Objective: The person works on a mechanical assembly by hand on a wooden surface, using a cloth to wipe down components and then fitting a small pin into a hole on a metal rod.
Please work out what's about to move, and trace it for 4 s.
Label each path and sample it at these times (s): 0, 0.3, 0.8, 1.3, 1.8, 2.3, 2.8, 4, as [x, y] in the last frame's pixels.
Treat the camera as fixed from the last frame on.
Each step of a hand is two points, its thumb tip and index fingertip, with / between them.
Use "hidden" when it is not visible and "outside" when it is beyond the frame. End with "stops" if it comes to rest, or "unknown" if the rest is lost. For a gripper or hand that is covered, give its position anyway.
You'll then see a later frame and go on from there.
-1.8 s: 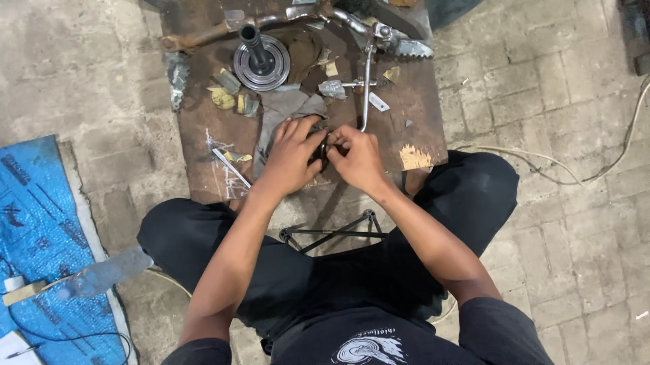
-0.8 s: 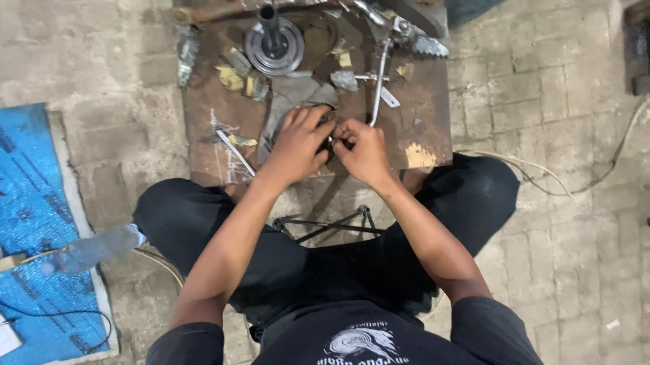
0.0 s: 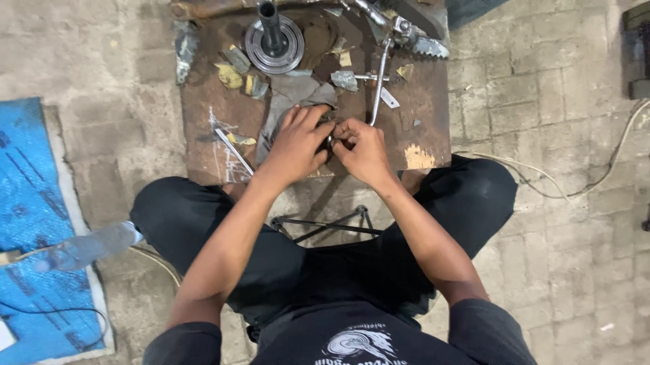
right hand: [336, 144]/[337, 135] [333, 144]/[334, 134] [336, 142]/[337, 132] [337, 142]/[339, 133] [340, 140]/[339, 134] [339, 144]/[340, 137] [335, 147]/[337, 142] [346, 131]/[346, 130]

